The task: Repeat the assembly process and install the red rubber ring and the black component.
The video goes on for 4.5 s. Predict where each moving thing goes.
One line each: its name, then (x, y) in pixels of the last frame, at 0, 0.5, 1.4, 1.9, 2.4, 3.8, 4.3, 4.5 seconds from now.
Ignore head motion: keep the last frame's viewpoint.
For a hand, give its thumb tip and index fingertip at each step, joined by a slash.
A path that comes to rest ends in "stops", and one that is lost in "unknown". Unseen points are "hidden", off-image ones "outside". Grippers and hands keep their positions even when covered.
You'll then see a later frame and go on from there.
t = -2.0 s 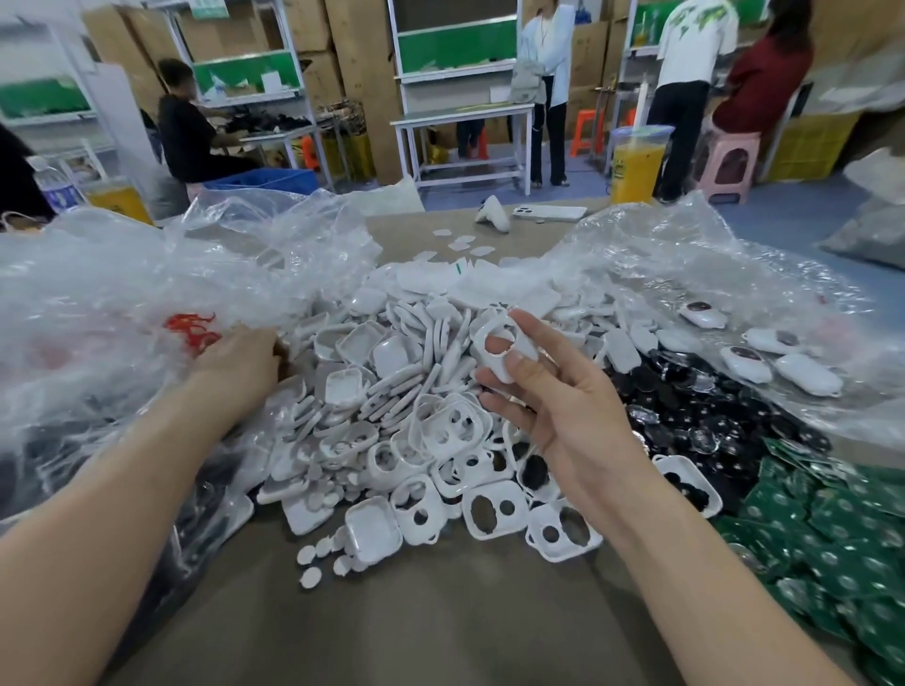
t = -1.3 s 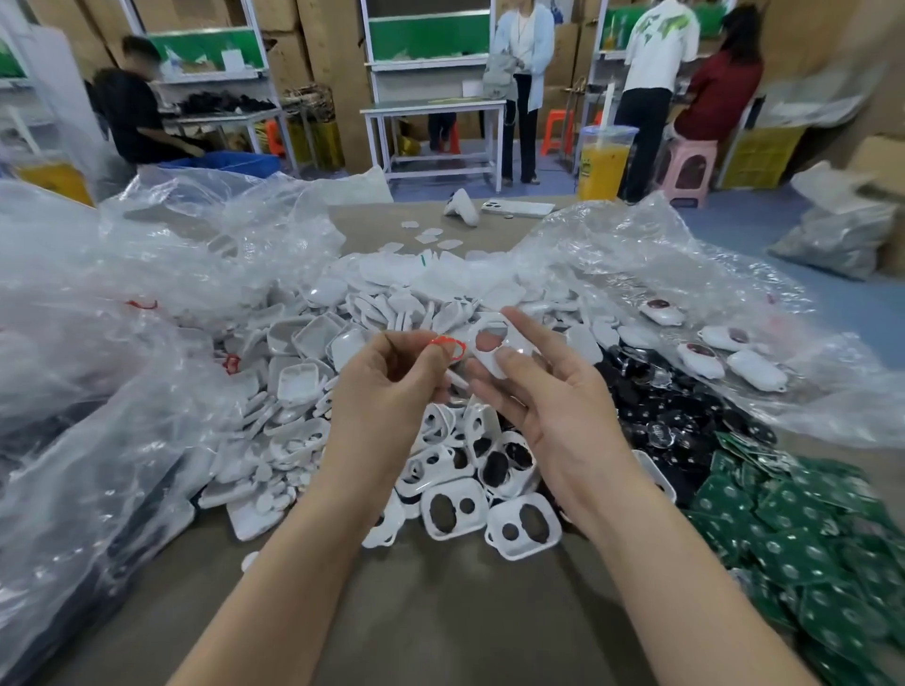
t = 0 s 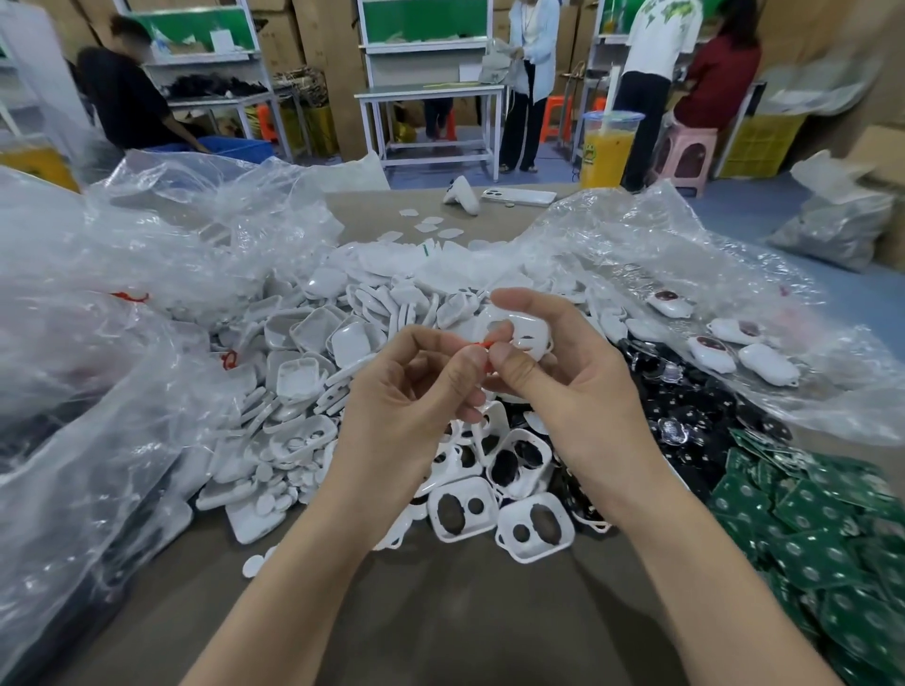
white plastic shell with two holes: (515, 337) (517, 354) (515, 355) (493, 349) (488, 351) (481, 349) (471, 354) (471, 356)
red rubber ring: (484, 347) (478, 350) (470, 358) (468, 346) (465, 354) (463, 352) (455, 361) (454, 365)
left hand: (474, 353)/(474, 360) (466, 350)/(473, 357) (466, 368)/(481, 381) (463, 346)/(470, 352) (464, 345)/(462, 354) (454, 338)/(464, 328) (446, 344)/(449, 325) (444, 348)/(456, 327)
right hand: (489, 346)/(494, 301) (480, 354)/(483, 338) (477, 360)/(480, 328) (481, 354)/(487, 320) (487, 349)/(481, 321) (474, 358)/(477, 322) (464, 366)/(464, 328) (465, 364)/(463, 327)

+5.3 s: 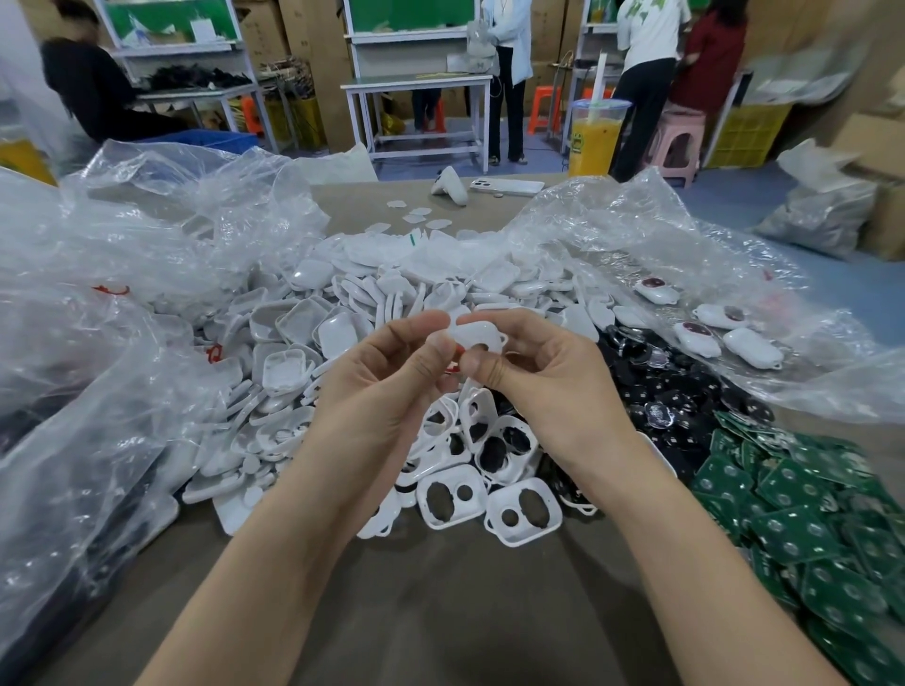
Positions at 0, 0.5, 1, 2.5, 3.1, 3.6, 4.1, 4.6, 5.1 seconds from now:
red rubber ring: (452, 366) (457, 368) (454, 368) hidden (453, 337) (463, 333) (469, 338) (475, 344) hidden
left hand: (443, 344)/(450, 326) (453, 356)/(465, 334) (451, 350)/(470, 325) (451, 334)/(458, 326) (445, 347)/(454, 312) (449, 346)/(464, 301) (443, 339)/(450, 338) (474, 342)/(473, 358) (463, 334)/(476, 373)
right hand: (454, 357)/(456, 325) (453, 365)/(458, 342) (450, 365)/(458, 344) (445, 341)/(452, 345) (457, 350)/(457, 336) (473, 343)/(472, 305) (482, 316)/(444, 334) (492, 320)/(469, 337) (465, 337)/(459, 316)

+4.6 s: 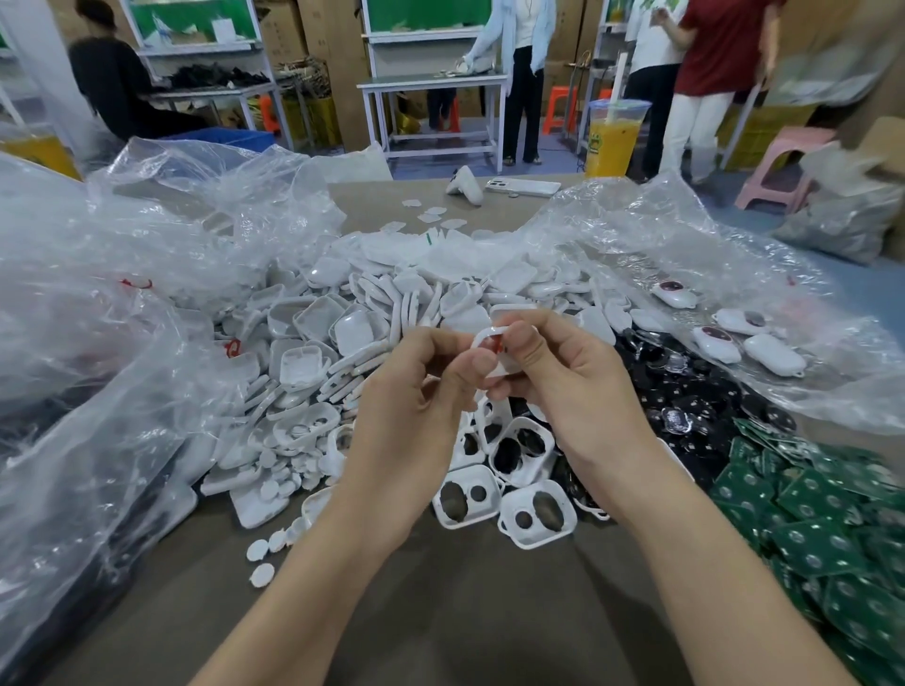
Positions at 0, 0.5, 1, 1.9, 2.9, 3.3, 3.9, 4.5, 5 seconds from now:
white plastic shell with two holes: (498, 349) (497, 352) (501, 355) (618, 308) (558, 319) (559, 315) (550, 323) (529, 326) (530, 327)
red rubber ring: (493, 344) hidden hidden (633, 296) (559, 304) (560, 301) (551, 307) (531, 312) (533, 311)
black oval component: hidden hidden hidden hidden (498, 358) (480, 352) (471, 347) (495, 348) (487, 348)
left hand: (492, 342)/(491, 357) (482, 333)/(493, 373) (474, 342)/(501, 373) (521, 461)/(523, 438) (475, 355)/(484, 348) (461, 346)/(470, 346) (454, 340)/(463, 343) (481, 364)/(487, 346) (490, 361)/(488, 326)
right hand: (511, 320)/(486, 337) (483, 336)/(477, 316) (494, 340)/(480, 323) (619, 290)/(613, 291) (555, 310)/(545, 307) (557, 305)/(546, 304) (543, 314)/(532, 295) (522, 316)/(520, 295) (524, 318)/(519, 296)

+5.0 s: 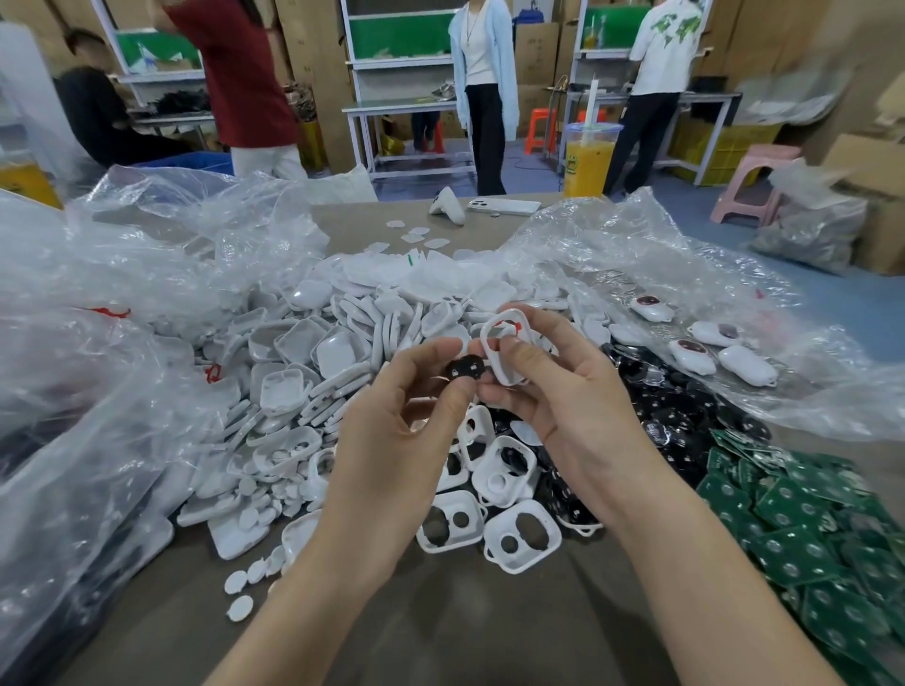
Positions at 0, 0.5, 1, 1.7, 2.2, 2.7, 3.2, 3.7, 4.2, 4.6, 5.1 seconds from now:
white plastic shell with two holes: (508, 345) (507, 345) (502, 370) (494, 373) (490, 360) (473, 375) (463, 372) (459, 372) (469, 369) (471, 381) (469, 381)
red rubber ring: (511, 330) (510, 331) hidden hidden hidden hidden hidden hidden hidden (463, 363) (463, 364)
black oval component: (465, 368) (457, 362) (446, 357) (450, 352) (437, 374) (452, 374) (447, 366) (445, 365) (455, 364) (463, 363) (463, 364)
left hand: (469, 381)/(466, 346) (460, 373)/(466, 340) (441, 362)/(462, 332) (454, 361)/(457, 334) (427, 359)/(439, 350) (446, 366)/(449, 363) (448, 361)/(443, 357) (446, 363)/(446, 342) (445, 373)/(450, 362) (444, 379)/(429, 384) (444, 379)/(428, 385)
right hand: (501, 337)/(496, 315) (503, 336)/(502, 299) (461, 363)/(455, 340) (473, 349)/(454, 333) (481, 354)/(483, 325) (473, 363)/(464, 350) (467, 362)/(455, 343) (463, 365)/(454, 337) (454, 372)/(469, 364) (471, 372)/(498, 387) (467, 373)/(495, 388)

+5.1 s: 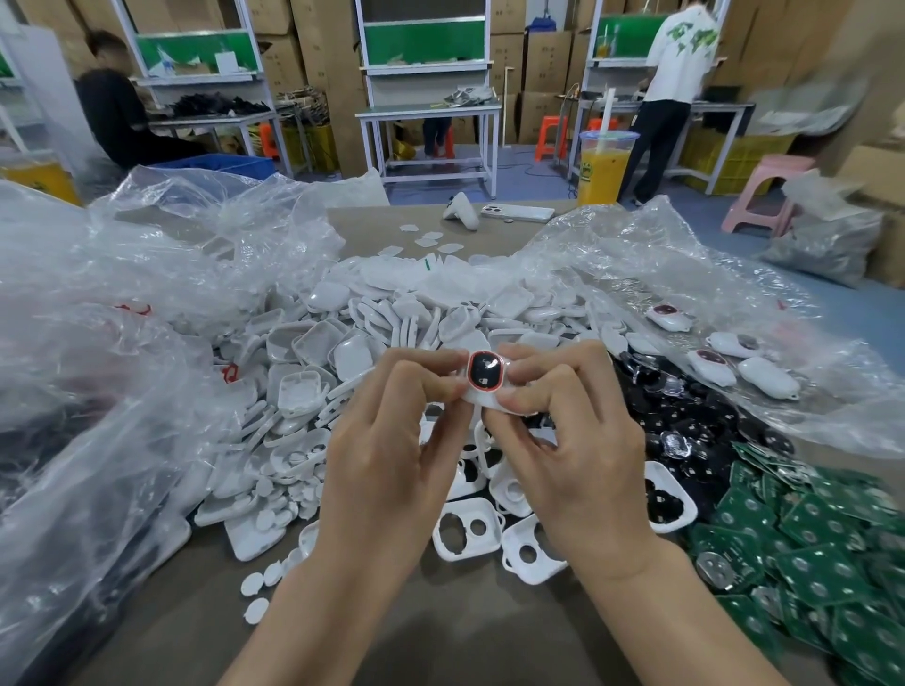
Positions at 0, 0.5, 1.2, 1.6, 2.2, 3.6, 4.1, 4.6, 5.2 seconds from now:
white plastic shell with two holes: (492, 388) (505, 381) (530, 383) (545, 373) (546, 362) (507, 372) (507, 380) (486, 379) (463, 390)
black oval component: (486, 371) (494, 375) (531, 368) (543, 358) (553, 346) (516, 358) (519, 369) (499, 372) (476, 382)
small white round button: hidden hidden hidden hidden (447, 402) (459, 387) (459, 387) (452, 387) (443, 387)
left hand: (466, 385)/(451, 391) (457, 371)/(473, 336) (310, 509)/(296, 471) (325, 487)/(339, 438) (448, 410)/(457, 384) (448, 393)/(459, 365) (441, 387)/(455, 375) (444, 389)/(451, 382) (446, 380)/(433, 372)
right hand: (490, 379)/(520, 396) (484, 371)/(490, 366) (515, 370)/(528, 353) (531, 355)/(543, 345) (545, 347)/(564, 342) (508, 359)/(524, 354) (509, 366)/(496, 343) (490, 376)/(488, 350) (465, 385)/(462, 363)

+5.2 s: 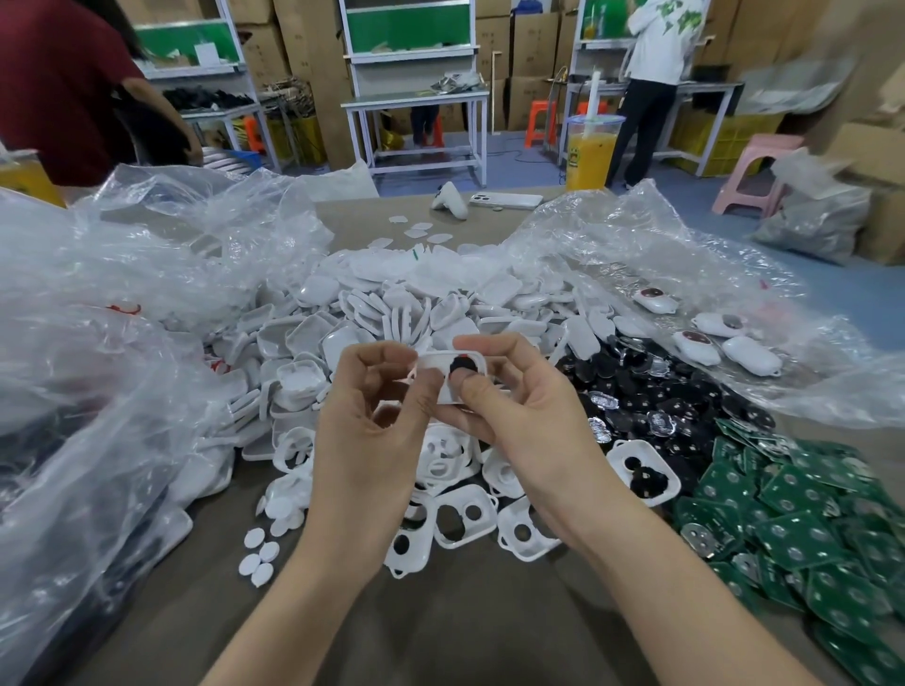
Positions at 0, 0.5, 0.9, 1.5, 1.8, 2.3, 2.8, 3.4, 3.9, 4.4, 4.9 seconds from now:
white plastic shell with two holes: (450, 376) (447, 382) (456, 380) (471, 375) (530, 345) (587, 321) (601, 322) (587, 328) (565, 548) (555, 570) (555, 576)
black oval component: (462, 368) (458, 372) (465, 370) (481, 363) (541, 335) (601, 317) (616, 317) (602, 323) (579, 533) (566, 555) (570, 572)
small white round button: (430, 373) (430, 383) (442, 385) (458, 387) (514, 349) hidden hidden hidden (549, 561) (544, 573) (539, 584)
left hand: (433, 366)/(419, 359) (436, 376)/(419, 338) (437, 376)/(441, 358) (426, 376)/(447, 356) (317, 392)/(303, 376) (359, 383)/(350, 359) (579, 520)/(572, 478) (471, 436)/(464, 416) (490, 438)/(496, 411) (486, 419)/(483, 417) (425, 504)/(441, 503)
right hand: (452, 371)/(448, 350) (452, 377)/(440, 353) (447, 380)/(445, 350) (461, 371)/(454, 340) (519, 340)/(522, 309) (577, 318)/(596, 295) (590, 316)/(614, 296) (578, 324)/(598, 302) (558, 537)/(533, 506) (541, 557)/(515, 531) (578, 544)/(564, 555)

